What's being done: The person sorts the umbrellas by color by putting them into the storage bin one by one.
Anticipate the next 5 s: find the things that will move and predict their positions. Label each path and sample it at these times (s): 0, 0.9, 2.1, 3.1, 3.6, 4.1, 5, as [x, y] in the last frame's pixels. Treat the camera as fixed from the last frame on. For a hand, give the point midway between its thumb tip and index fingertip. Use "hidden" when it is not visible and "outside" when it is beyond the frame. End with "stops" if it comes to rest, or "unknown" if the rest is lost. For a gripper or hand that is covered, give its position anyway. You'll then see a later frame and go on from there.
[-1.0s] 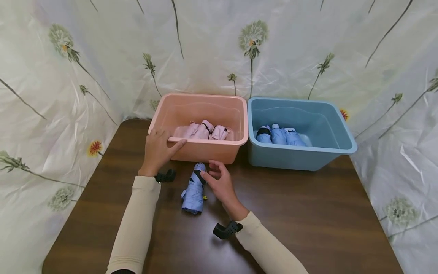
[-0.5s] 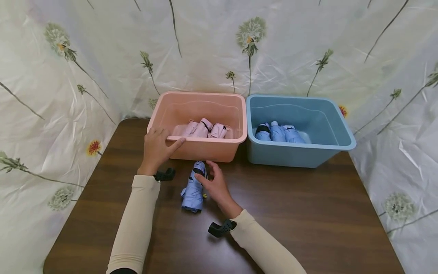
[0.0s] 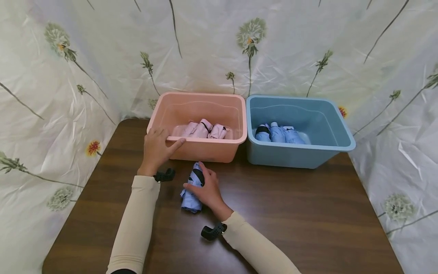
folded light blue umbrella: [194, 188] [197, 187] [218, 177] [252, 157] [278, 136] [296, 125] [313, 123]
right hand: [202, 171] [202, 174] [225, 162] [259, 142] [285, 121] [302, 112] [318, 111]

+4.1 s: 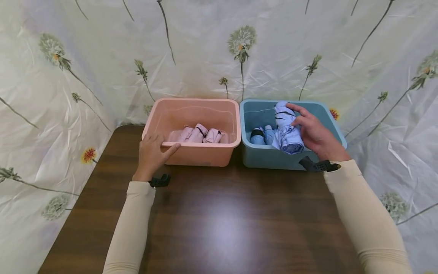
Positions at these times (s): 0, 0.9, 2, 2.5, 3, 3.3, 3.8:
folded light blue umbrella: [287, 127] [305, 125] [301, 136] stops
right hand: [293, 114] [309, 114] [320, 112] [327, 113] [332, 112] stops

